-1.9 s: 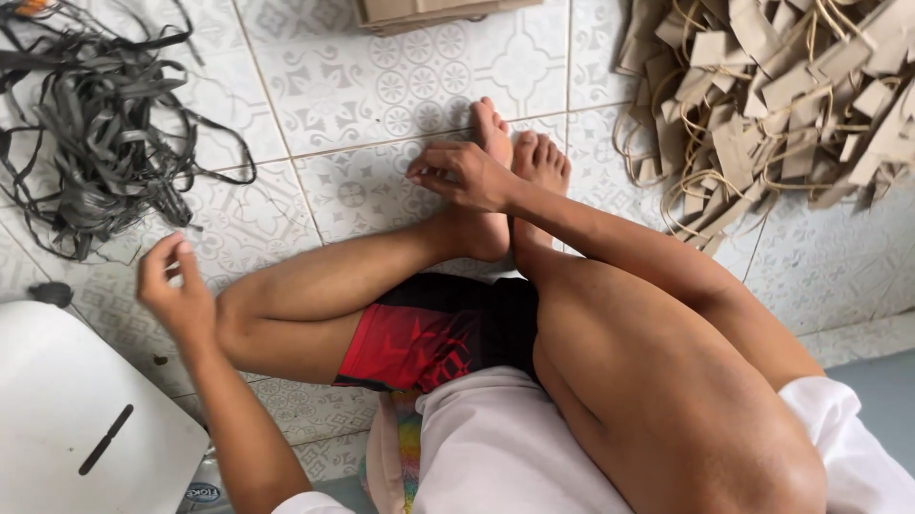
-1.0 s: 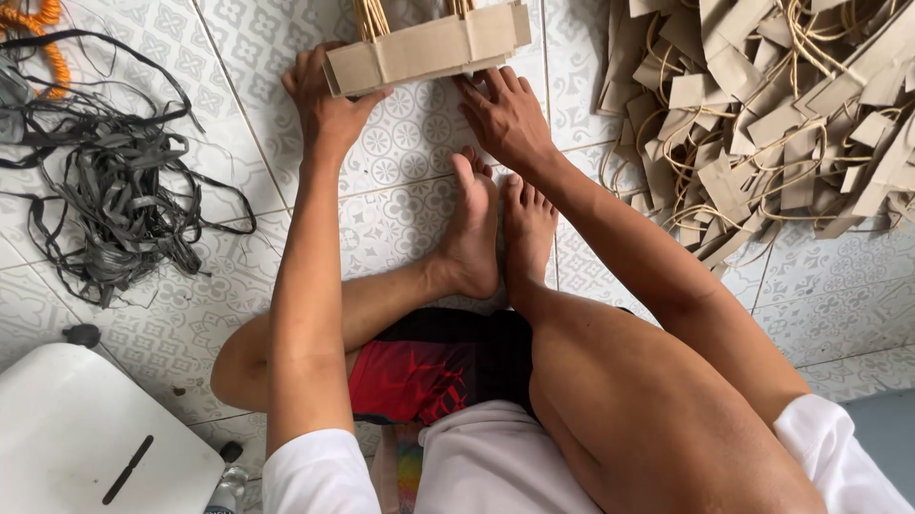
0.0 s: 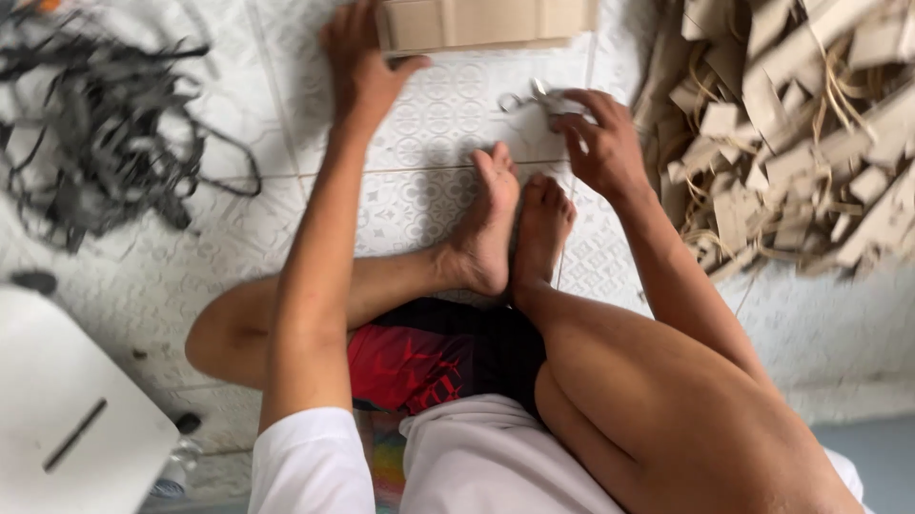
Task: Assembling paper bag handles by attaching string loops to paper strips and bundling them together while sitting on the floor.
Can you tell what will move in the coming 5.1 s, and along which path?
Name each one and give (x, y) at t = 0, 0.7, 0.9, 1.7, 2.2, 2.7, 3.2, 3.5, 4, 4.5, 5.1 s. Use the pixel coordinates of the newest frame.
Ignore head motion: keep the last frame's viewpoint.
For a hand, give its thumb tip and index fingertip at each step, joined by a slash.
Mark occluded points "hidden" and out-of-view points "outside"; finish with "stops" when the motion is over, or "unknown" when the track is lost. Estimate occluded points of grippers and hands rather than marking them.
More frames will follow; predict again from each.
stack of brown paper bag handles: (486, 21) (510, 10) stops
small metal scissors: (535, 97) (576, 105) (550, 129) (412, 139) stops
black plastic tie strip: hidden hidden hidden hidden (175, 90) (184, 85) (260, 30) (322, 34) (200, 58) (243, 65) (284, 78)
left hand: (431, 68)/outside (191, 105)/(142, 82) (151, 120)/(132, 106) unknown
right hand: (561, 130)/(552, 121) (579, 104)/(568, 102) (535, 120)/(525, 119) (310, 112)/(294, 88) (217, 120)/(161, 83) (214, 116)/(219, 107) outside outside unknown

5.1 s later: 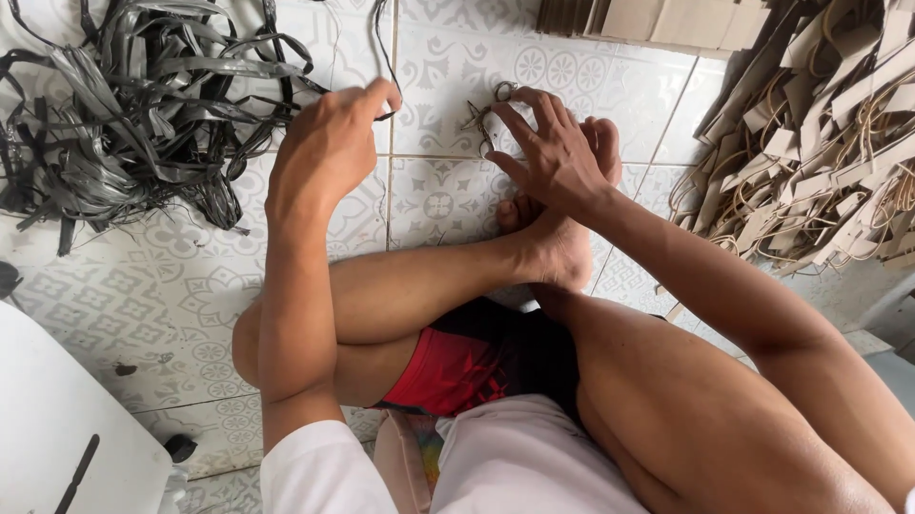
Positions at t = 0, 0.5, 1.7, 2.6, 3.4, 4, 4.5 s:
small metal scissors: (483, 117) (488, 126) (501, 126) (437, 34) (454, 30) (453, 152) (430, 149)
black plastic tie strip: (386, 57) (429, 65) (421, 66) (431, 82) (405, 74) (407, 70) (420, 72)
left hand: (350, 122)/(388, 106) (392, 138)/(442, 100) (396, 114)/(411, 109) (410, 134)/(432, 124) (395, 152)/(430, 107) (401, 156)/(432, 85) (405, 163)/(446, 93)
right hand: (496, 152)/(495, 107) (510, 139)/(495, 109) (498, 153)/(504, 124) (420, 72)/(429, 45) (460, 19)/(447, 26) (461, 196)/(446, 151) (436, 188)/(429, 164)

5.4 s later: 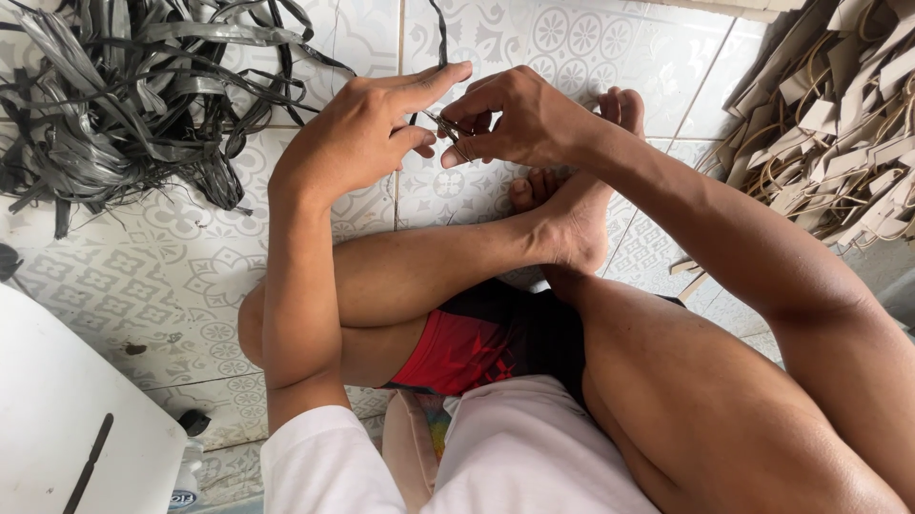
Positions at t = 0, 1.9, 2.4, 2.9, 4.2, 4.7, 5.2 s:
stack of brown paper bag handles: (715, 6) (715, 6) (715, 6) (715, 6) outside outside outside
small metal scissors: (446, 126) (467, 125) stops
black plastic tie strip: (442, 36) (622, 12) outside outside outside outside (623, 2)
right hand: (450, 165)/(450, 146) (624, 91)/(575, 107) (598, 66)/(555, 80) (662, 47)/(608, 72) (607, 34)/(593, 52) (604, 45)/(595, 41) (590, 47)/(610, 18)

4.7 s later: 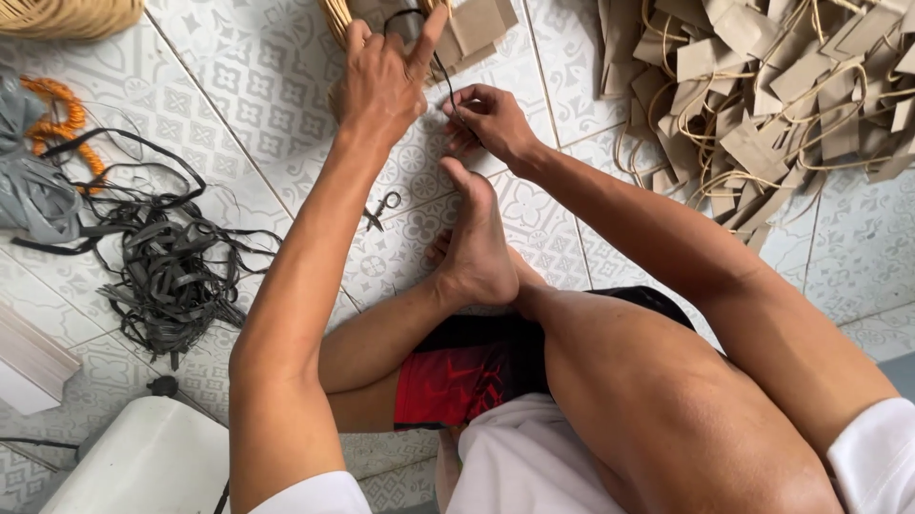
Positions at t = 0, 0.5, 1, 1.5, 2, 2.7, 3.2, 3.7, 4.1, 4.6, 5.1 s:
stack of brown paper bag handles: (457, 36) (469, 37) (466, 32) (437, 63) (392, 84) (362, 102) (333, 103) (324, 104) (315, 100) (333, 100) (325, 111)
black plastic tie strip: (440, 64) (445, 75) (454, 73) (418, 108) (394, 122) (379, 111) (346, 97) (332, 93) (327, 86) (359, 91) (344, 86)
left hand: (394, 71)/(447, 5) (423, 87)/(452, 5) (409, 60)/outside (425, 102)/outside (408, 127)/(403, 86) (373, 134)/(380, 81) (336, 114)/(355, 85) (346, 115)/(369, 100) (349, 97)/(351, 61) (357, 103)/(348, 63) (346, 99)/(347, 68)
right hand: (449, 110)/(445, 109) (447, 113)/(447, 88) (452, 100)/(442, 72) (459, 61)/(447, 40) (416, 106)/(411, 104) (406, 101)/(402, 87) (419, 57)/(396, 43) (340, 119)/(309, 72) (350, 98)/(315, 61) (368, 100)/(333, 70) (355, 99)/(316, 52)

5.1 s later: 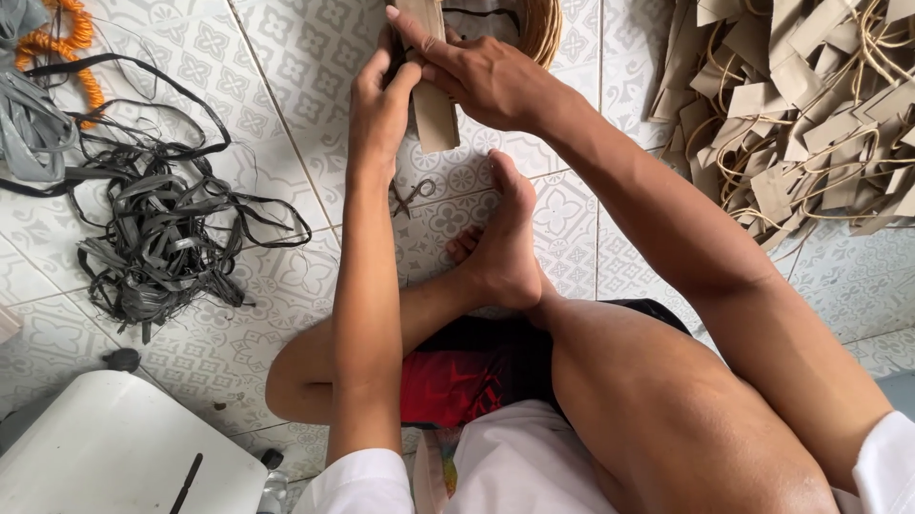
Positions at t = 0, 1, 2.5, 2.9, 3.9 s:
black plastic tie strip: (415, 54) (381, 54) (446, 19) (406, 9) hidden
left hand: (415, 68)/(414, 35) (344, 62)/(356, 51) (435, 44)/(431, 23) (419, 35)/(410, 21) (451, 38)/outside
right hand: (424, 70)/(398, 11) outside/(493, 31) (466, 40)/(454, 26) (469, 9)/outside (427, 13)/outside

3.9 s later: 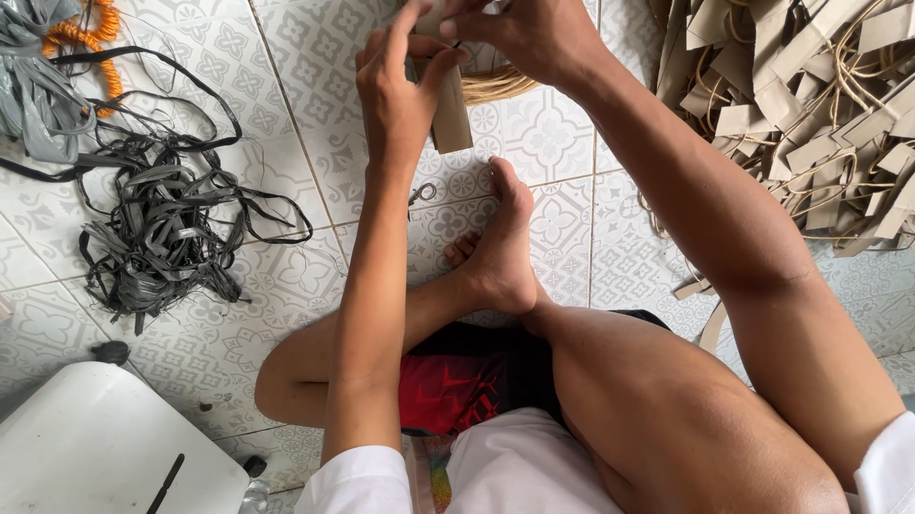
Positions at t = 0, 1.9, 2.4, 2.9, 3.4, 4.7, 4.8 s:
stack of brown paper bag handles: (449, 89) (445, 78) (450, 76) (469, 32) stops
left hand: (467, 54)/(430, 6) (400, 32)/outside (423, 30)/outside (665, 61)/(680, 47) (775, 116)/(825, 109) outside outside
right hand: (447, 29)/(455, 13) outside outside/(460, 14) (772, 97)/(810, 72) (790, 137)/(825, 116) outside outside

